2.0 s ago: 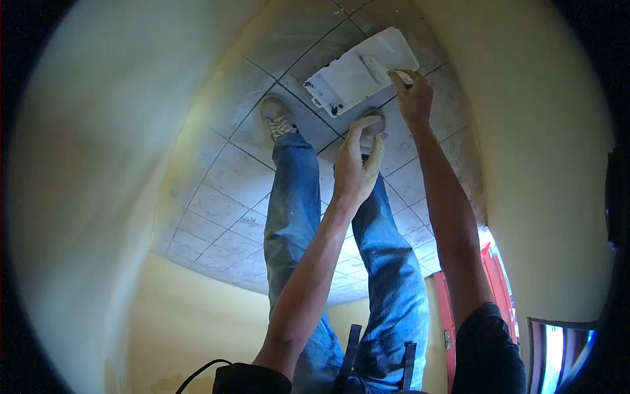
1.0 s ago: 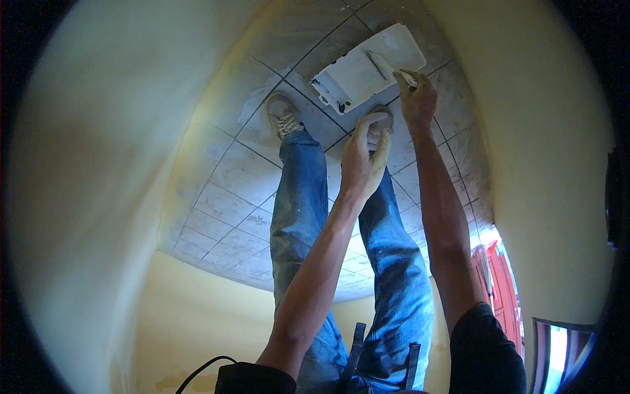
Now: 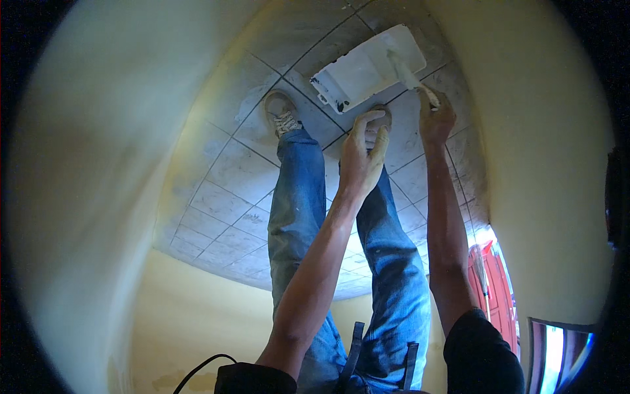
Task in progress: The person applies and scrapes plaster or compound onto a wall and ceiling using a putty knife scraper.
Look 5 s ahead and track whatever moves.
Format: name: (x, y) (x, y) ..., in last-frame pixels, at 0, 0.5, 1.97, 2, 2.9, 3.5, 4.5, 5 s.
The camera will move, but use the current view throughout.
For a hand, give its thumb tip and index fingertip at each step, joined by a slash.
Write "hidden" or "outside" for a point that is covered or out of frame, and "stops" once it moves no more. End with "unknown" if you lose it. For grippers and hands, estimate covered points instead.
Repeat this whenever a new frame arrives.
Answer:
wide white paintbrush: (409, 78) (417, 75) (424, 83) (431, 85) (420, 95) (421, 97) (478, 125) hidden
left hand: (386, 131)/(379, 116) (387, 130)/(381, 115) (393, 126)/(389, 112) (395, 126)/(390, 112) (400, 131)/(396, 117) (405, 134)/(400, 120) (386, 122)/(383, 109) (448, 352)/(494, 309)
right hand: (425, 90)/(429, 87) (428, 88)/(432, 87) (442, 98)/(443, 100) (445, 100)/(445, 101) (440, 115)/(435, 118) (438, 110)/(434, 115) (493, 149)/(486, 141) unknown

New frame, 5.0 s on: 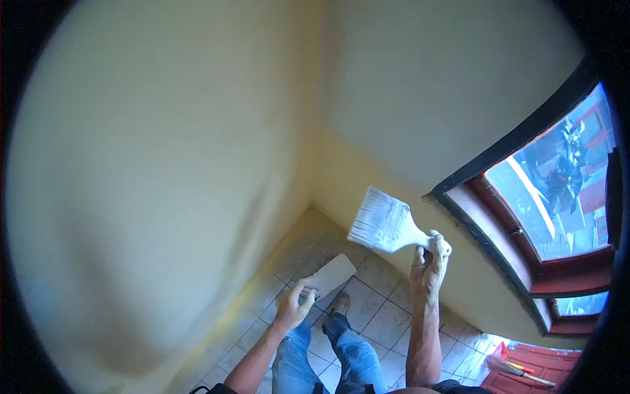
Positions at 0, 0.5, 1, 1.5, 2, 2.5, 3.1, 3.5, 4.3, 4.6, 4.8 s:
wide white paintbrush: (396, 228) (336, 190) (330, 136) (332, 155) (312, 174) (322, 95) (322, 63) (332, 171) (357, 145) (356, 188) (365, 174)
left hand: (313, 292)/(315, 281) (273, 285)/(272, 273) (258, 277)/(262, 266) (268, 272)/(271, 261) (262, 268)/(265, 257) (260, 271)/(264, 261) (268, 273)/(273, 262) (261, 272)/(265, 263) (275, 273)/(278, 263) stops
right hand: (441, 237)/(433, 232) (336, 221)/(331, 206) (323, 166)/(318, 150) (323, 180)/(316, 165) (295, 207)/(289, 193) (301, 133)/(295, 119) (309, 69)/(317, 55) (322, 187)/(321, 172) (336, 173)/(333, 155) (321, 231)/(317, 217) (338, 202)/(331, 188)

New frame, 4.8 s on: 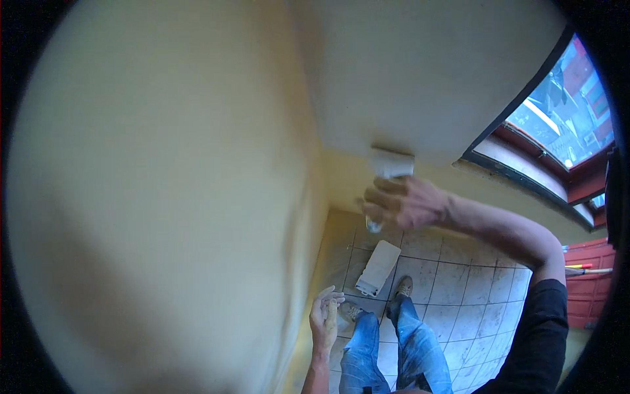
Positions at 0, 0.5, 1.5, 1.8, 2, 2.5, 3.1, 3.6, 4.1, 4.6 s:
wide white paintbrush: (389, 173) (382, 200) (420, 156) (410, 205) (411, 171) (422, 201) (424, 206) (398, 267) (386, 288) (387, 303)
left hand: (334, 299)/(333, 288) (330, 304)/(329, 292) (368, 290)/(364, 277) (375, 284)/(370, 273) (385, 281)/(381, 269) (399, 278)/(393, 267) (410, 291)/(400, 277) (400, 325)/(397, 312) (365, 335)/(367, 325) (375, 311)/(383, 307)
right hand: (374, 212)/(362, 203) (375, 246)/(364, 236) (397, 210)/(393, 195) (399, 259)/(393, 247) (385, 223)/(388, 209) (399, 262)/(400, 249) (397, 267)/(396, 254) (378, 252)/(368, 248) (380, 322)/(374, 318) (397, 327)/(390, 323)

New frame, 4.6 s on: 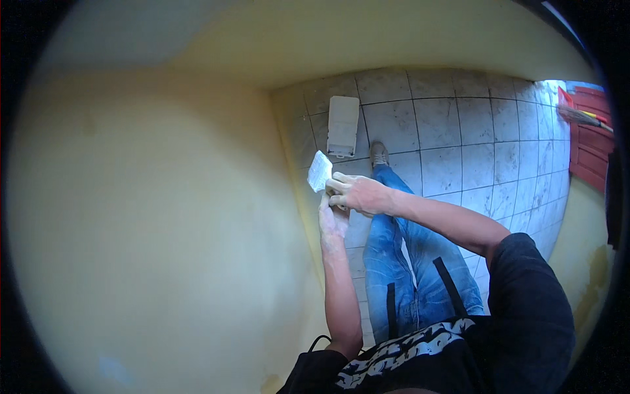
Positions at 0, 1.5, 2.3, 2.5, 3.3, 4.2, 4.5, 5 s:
wide white paintbrush: (321, 176) (341, 115) (346, 110) (357, 110) (369, 111) (163, 136) (160, 117) (112, 136)
left hand: (322, 187)/(331, 179) (363, 164)/(359, 161) (362, 162)/(359, 159) (361, 163)/(359, 160) (366, 160)/(363, 156) (256, 193)/(258, 180) (269, 198)/(271, 187) (261, 196)/(261, 184)
right hand: (346, 203)/(333, 200) (345, 109)/(344, 104) (353, 102)/(353, 99) (371, 98)/(371, 97) (384, 103)/(386, 104) (193, 164)/(166, 171) (190, 131)/(166, 150) (156, 166)/(138, 185)

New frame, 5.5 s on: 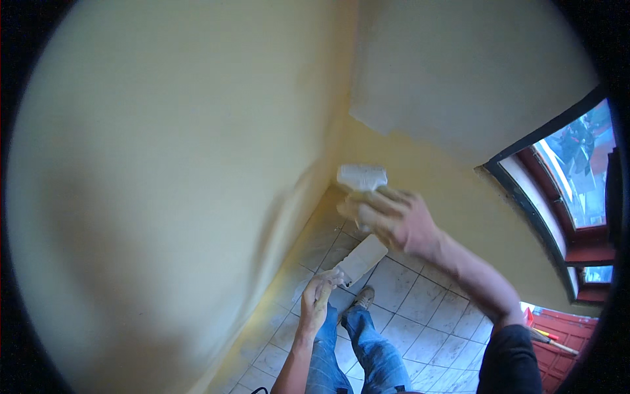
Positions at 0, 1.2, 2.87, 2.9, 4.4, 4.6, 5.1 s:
wide white paintbrush: (361, 185) (364, 146) (358, 134) (356, 140) (372, 191) (362, 238) (370, 261)
left hand: (329, 279)/(336, 271) (326, 238)/(324, 224) (316, 263)/(321, 253) (315, 263)/(320, 253) (344, 260)/(346, 250) (343, 261)/(344, 251) (355, 300)/(356, 295)
right hand: (366, 221)/(351, 206) (350, 179)/(350, 172) (343, 161)/(347, 163) (341, 163)/(346, 165) (363, 207)/(364, 209) (355, 246)/(358, 249) (373, 267)/(377, 265)

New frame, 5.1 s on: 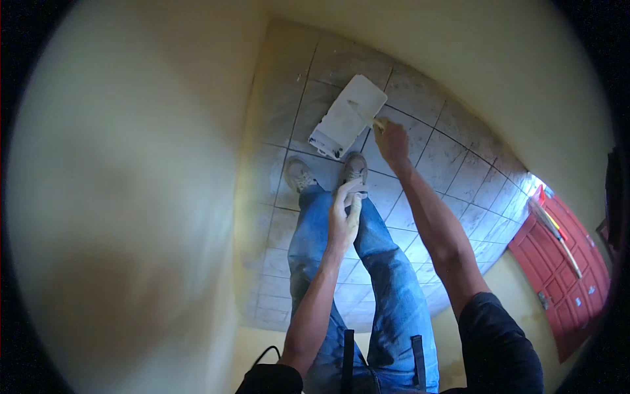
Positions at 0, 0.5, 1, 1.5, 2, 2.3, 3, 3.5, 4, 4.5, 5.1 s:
wide white paintbrush: (366, 116) (369, 110) (388, 122) (385, 126) (383, 122) (385, 120) (384, 126) (380, 112) (457, 12) hidden outside
left hand: (357, 193)/(357, 180) (358, 186)/(352, 172) (357, 181)/(354, 170) (353, 181)/(351, 171) (352, 182)/(349, 171) (354, 179)/(352, 170) (357, 176)/(356, 167) (354, 167)/(349, 152) (298, 222)/(278, 158) (203, 247)/(194, 185) (212, 225)/(209, 168)
right hand: (373, 125)/(378, 120) (376, 116)/(381, 111) (399, 133)/(397, 137) (397, 139)/(398, 142) (396, 133)/(396, 137) (397, 130)/(398, 133) (392, 142)/(391, 144) (380, 148)/(377, 140) (453, 110)/(444, 88) outside outside/(330, 25)

